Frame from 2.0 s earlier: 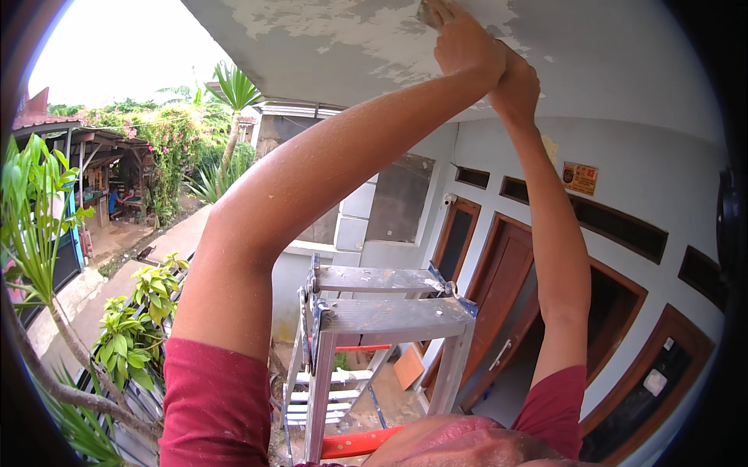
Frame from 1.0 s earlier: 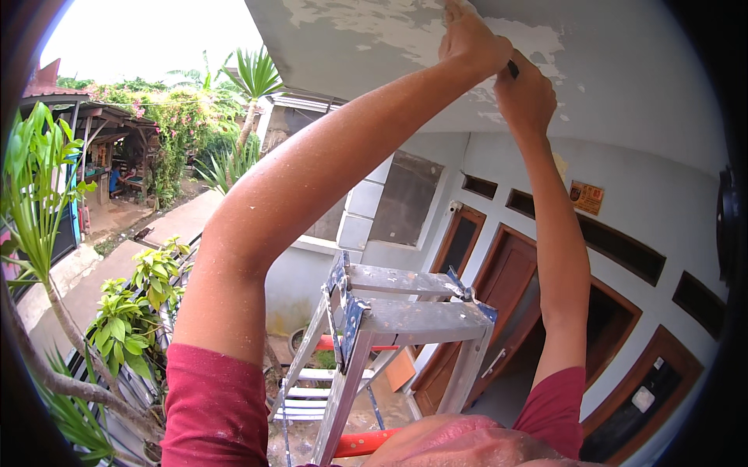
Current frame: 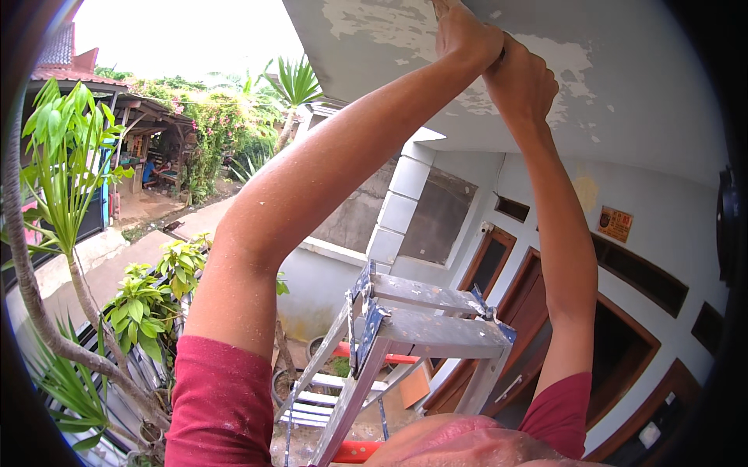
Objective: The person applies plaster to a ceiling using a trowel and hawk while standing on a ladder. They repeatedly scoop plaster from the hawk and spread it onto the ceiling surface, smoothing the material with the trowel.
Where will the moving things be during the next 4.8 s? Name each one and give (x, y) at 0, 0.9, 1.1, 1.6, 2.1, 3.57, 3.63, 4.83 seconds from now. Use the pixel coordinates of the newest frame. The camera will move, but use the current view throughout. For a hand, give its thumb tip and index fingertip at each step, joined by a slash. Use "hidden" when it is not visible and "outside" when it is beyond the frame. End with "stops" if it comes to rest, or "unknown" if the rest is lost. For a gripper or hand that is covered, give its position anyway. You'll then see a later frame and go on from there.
metal putty knife with dark handle: (465, 23) (363, 254) (382, 277) (393, 271) (386, 276) (376, 295) (374, 299) (476, 138)
left hand: (479, 25)/outside (364, 326)/(359, 283) (377, 344)/(368, 297) (374, 345)/(353, 300) (380, 320)/(363, 295) (329, 323)/(329, 327) (330, 329)/(332, 333) (352, 332)/(349, 340)
right hand: (488, 49)/(487, 48) (373, 265)/(374, 247) (398, 293)/(400, 278) (402, 283)/(405, 271) (396, 293)/(399, 279) (391, 326)/(390, 310) (393, 330)/(390, 313) (492, 163)/(475, 138)

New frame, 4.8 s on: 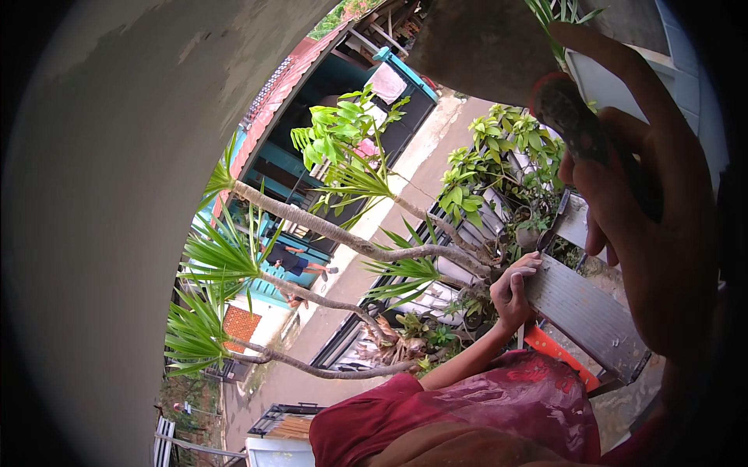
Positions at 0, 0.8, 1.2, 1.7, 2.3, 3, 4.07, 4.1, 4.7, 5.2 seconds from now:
metal putty knife with dark handle: (547, 91) outside outside outside outside outside outside outside outside outside
left hand: (517, 274)/(532, 271) outside outside outside outside outside outside outside outside outside
right hand: (585, 168)/(569, 58) outside outside outside outside outside outside outside outside outside

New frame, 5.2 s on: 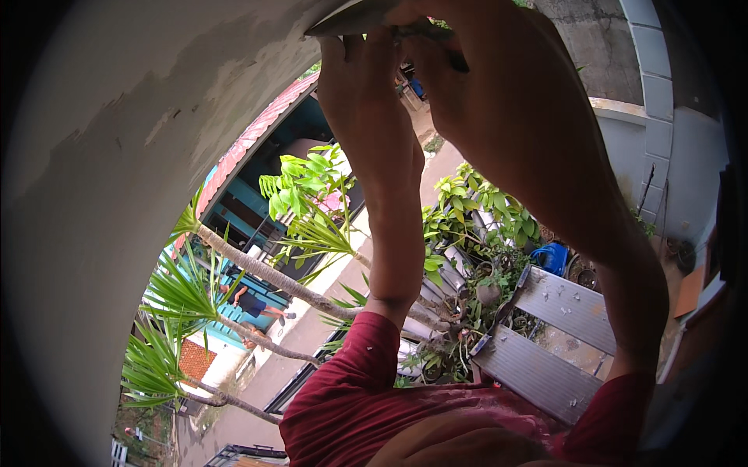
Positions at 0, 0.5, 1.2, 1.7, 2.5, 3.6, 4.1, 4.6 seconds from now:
metal putty knife with dark handle: (388, 21) (371, 30) (346, 52) (327, 73) (329, 73) (338, 72) (338, 56) (317, 73)
left hand: (397, 40)/(395, 19) (381, 48)/(364, 23) (344, 60)/(333, 31) (324, 67)/(321, 45) (342, 82)/(323, 68) (341, 83)/(320, 52) (346, 73)/(320, 46) (337, 77)/(312, 57)
right hand: (419, 54)/(430, 62) (396, 76)/(392, 56) (376, 85)/(379, 69) (357, 105)/(365, 95) (335, 95)/(349, 98) (378, 100)/(389, 98) (338, 77)/(355, 69) (332, 91)/(341, 96)

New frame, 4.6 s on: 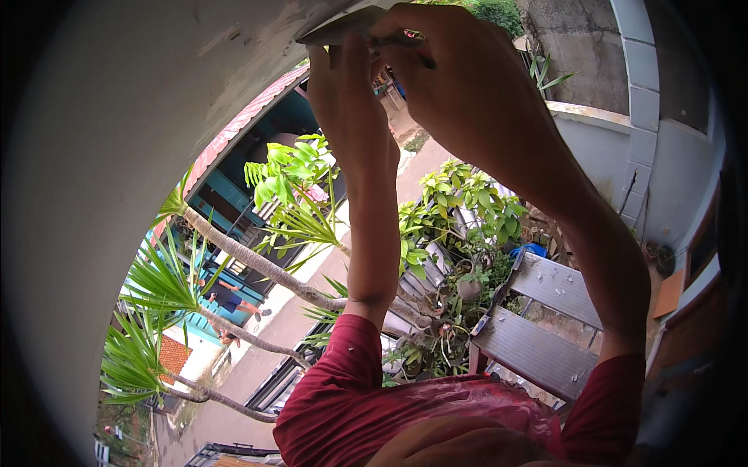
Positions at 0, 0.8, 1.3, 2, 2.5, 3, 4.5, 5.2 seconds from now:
metal putty knife with dark handle: (368, 33) (365, 38) (338, 45) (345, 50) (339, 53) (332, 60) (345, 42) (320, 61)
left hand: (381, 42)/(356, 21) (384, 53)/(365, 31) (368, 53)/(359, 41) (347, 50)/(331, 25) (343, 57)/(327, 42) (334, 60)/(321, 54) (356, 47)/(329, 28) (329, 64)/(311, 48)
right hand: (394, 45)/(396, 54) (380, 56)/(399, 68) (347, 68)/(349, 58) (350, 72)/(365, 78) (345, 71)/(353, 63) (341, 84)/(339, 71) (351, 66)/(374, 67) (333, 82)/(332, 72)

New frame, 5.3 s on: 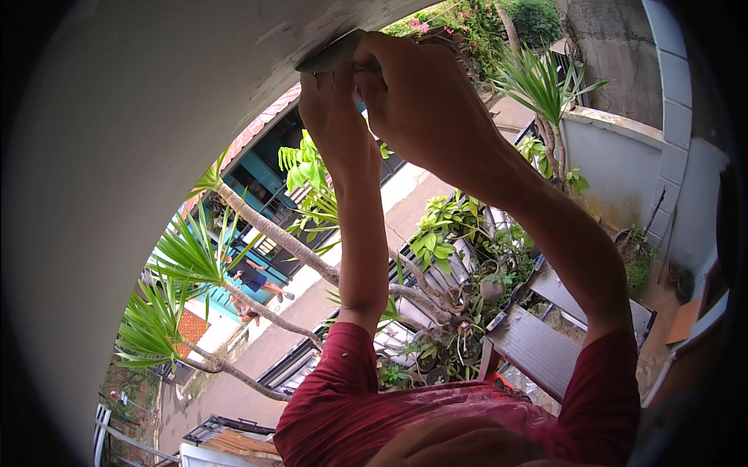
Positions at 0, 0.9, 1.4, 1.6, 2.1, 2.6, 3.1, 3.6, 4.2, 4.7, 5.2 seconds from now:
metal putty knife with dark handle: (351, 58) (354, 52) (346, 54) (367, 22) (382, 30) (374, 34) (363, 38) (360, 44) (349, 47) (327, 62) (338, 64)
left hand: (368, 58)/(353, 43) (363, 60)/(345, 46) (364, 59)/(351, 41) (382, 40)/(383, 23) (395, 36)/(379, 21) (384, 49)/(364, 27) (372, 51)/(357, 41) (372, 52)/(330, 23) (355, 51)/(336, 33) (341, 69)/(331, 53) (341, 63)/(329, 54)
right hand: (364, 71)/(367, 63) (369, 74)/(386, 71) (363, 71)/(365, 62) (399, 30)/(408, 39) (397, 44)/(396, 37) (385, 52)/(389, 45) (383, 54)/(394, 49) (387, 82)/(389, 54) (361, 68)/(367, 48) (338, 89)/(341, 73) (364, 84)/(362, 64)

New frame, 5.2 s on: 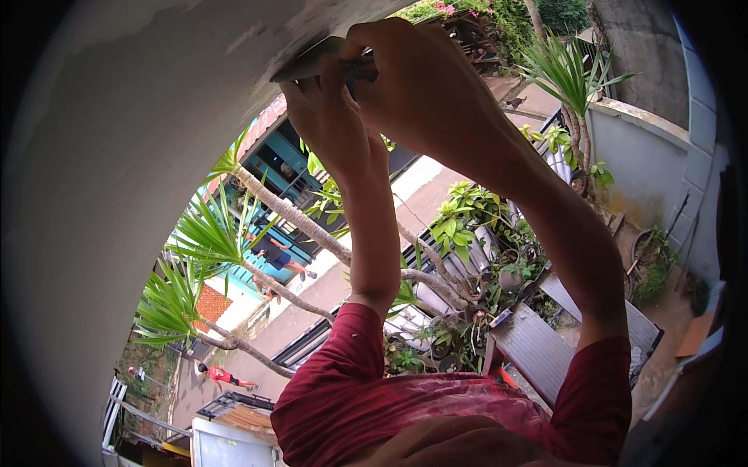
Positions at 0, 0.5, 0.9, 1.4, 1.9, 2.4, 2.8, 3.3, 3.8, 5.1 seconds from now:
metal putty knife with dark handle: (337, 63) (305, 77) (298, 84) (456, 90) (491, 91) (494, 79) (464, 82) (456, 82) (447, 95) (431, 126)
left hand: (340, 61)/(328, 53) (308, 80)/(304, 64) (314, 87)/(306, 73) (249, 104)/(261, 82) (234, 147)/(243, 121) (494, 302)/(505, 294) (495, 310)/(513, 298) (509, 311)/(527, 303) (511, 316)/(530, 300) (534, 319)/(543, 296)
right hand: (362, 82)/(361, 63) (319, 107)/(324, 91) (309, 105)/(316, 93) (463, 106)/(462, 87) (502, 110)/(502, 88) (503, 105)/(507, 78) (480, 105)/(478, 81) (484, 106)/(474, 79) (476, 122)/(462, 88) (449, 144)/(442, 119)

